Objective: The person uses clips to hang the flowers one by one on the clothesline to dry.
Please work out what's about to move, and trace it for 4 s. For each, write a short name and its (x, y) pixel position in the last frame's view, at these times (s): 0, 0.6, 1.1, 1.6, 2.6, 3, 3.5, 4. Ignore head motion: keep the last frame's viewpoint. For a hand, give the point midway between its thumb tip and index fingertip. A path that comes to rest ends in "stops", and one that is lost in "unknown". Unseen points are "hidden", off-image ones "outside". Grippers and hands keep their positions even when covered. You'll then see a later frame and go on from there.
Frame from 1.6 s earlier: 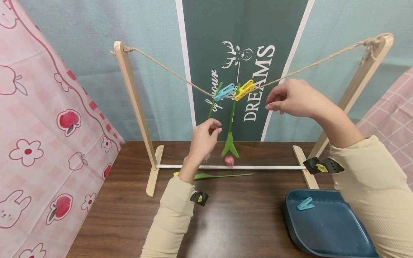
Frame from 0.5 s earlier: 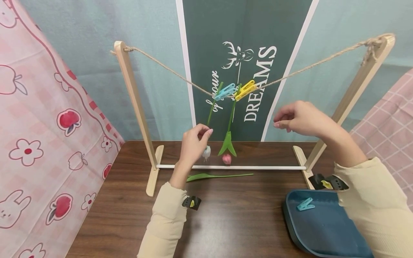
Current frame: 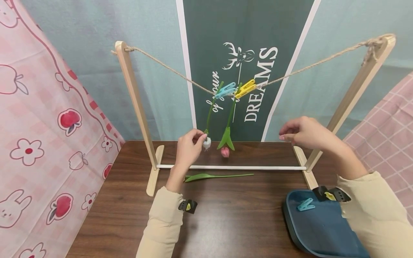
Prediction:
left hand: (209, 136) (202, 144) (199, 149) (197, 151) (196, 153) (195, 155) stops
right hand: (285, 138) (290, 155) (297, 169) (306, 182) (319, 201) (319, 205) stops

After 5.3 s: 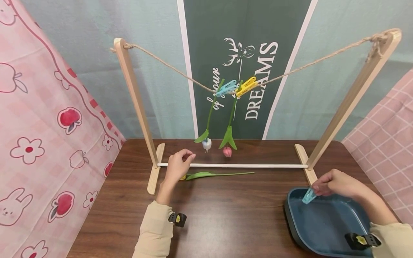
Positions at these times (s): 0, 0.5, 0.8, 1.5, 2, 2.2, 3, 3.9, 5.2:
light blue clothespin: (309, 196) (300, 184) (289, 179) (264, 171) (252, 171) (248, 172) (241, 171) stops
left hand: (197, 156) (201, 158) (205, 159) (221, 166) (233, 172) (238, 173) (241, 177) (237, 174) (236, 177)
right hand: (320, 192) (310, 180) (300, 174) (276, 167) (262, 167) (258, 168) (250, 168) (252, 166) (249, 170)

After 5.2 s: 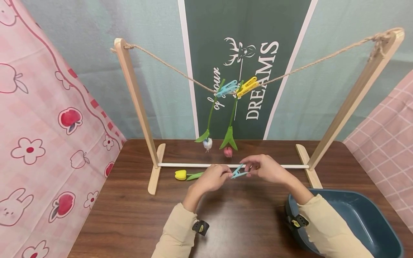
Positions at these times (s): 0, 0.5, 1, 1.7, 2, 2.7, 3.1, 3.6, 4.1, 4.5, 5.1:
light blue clothespin: (239, 172) (239, 172) (241, 172) (248, 170) (251, 169) (255, 169) stops
yellow artificial tulip: (214, 175) (214, 175) (214, 175) (214, 175) (214, 175) (214, 175) (215, 175) (215, 178) (216, 183) (216, 186) (217, 187)
left hand: (236, 178) (236, 176) (232, 173) (226, 173) (228, 177) (231, 177) (232, 180) (230, 183) (231, 188) (230, 191) (229, 192)
right hand: (250, 171) (250, 173) (253, 172) (262, 172) (265, 171) (269, 171) (270, 171) stops

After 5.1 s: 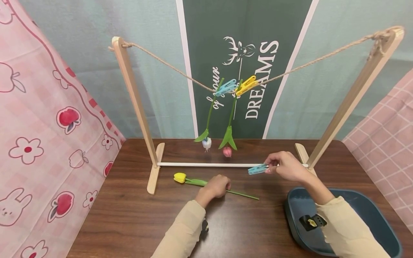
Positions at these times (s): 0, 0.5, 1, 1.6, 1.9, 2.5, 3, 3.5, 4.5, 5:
light blue clothespin: (257, 169) (261, 167) (267, 165) stops
yellow artificial tulip: (216, 187) (216, 184) (214, 177) (210, 169) (209, 166) (215, 156) (220, 151) (228, 145) (238, 132) (240, 127)
left hand: (228, 192) (230, 186) (227, 178) (221, 167) (220, 163) (223, 154) (229, 148) (237, 140) (247, 123) (249, 118)
right hand: (272, 171) (276, 169) (282, 167) (284, 166) stops

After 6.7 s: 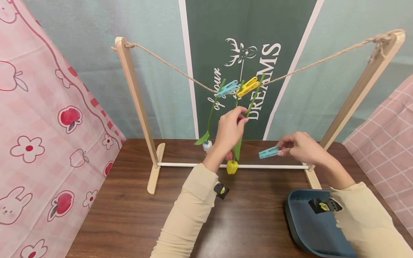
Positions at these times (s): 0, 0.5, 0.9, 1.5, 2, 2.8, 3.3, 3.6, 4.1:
light blue clothespin: (269, 153) (272, 138) (274, 129) (274, 116) (275, 108) (275, 90) (275, 81) stops
right hand: (285, 153) (288, 137) (289, 129) (291, 114) (293, 105) (293, 85) (294, 75) stops

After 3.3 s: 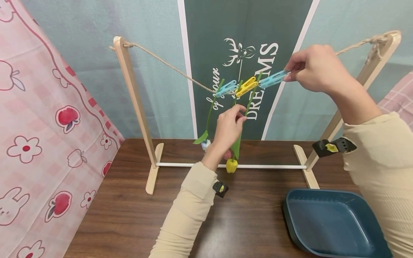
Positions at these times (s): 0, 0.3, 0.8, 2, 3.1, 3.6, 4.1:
light blue clothespin: (273, 80) (272, 79) (272, 80) (271, 87) stops
right hand: (292, 73) (293, 71) (292, 72) (290, 80) stops

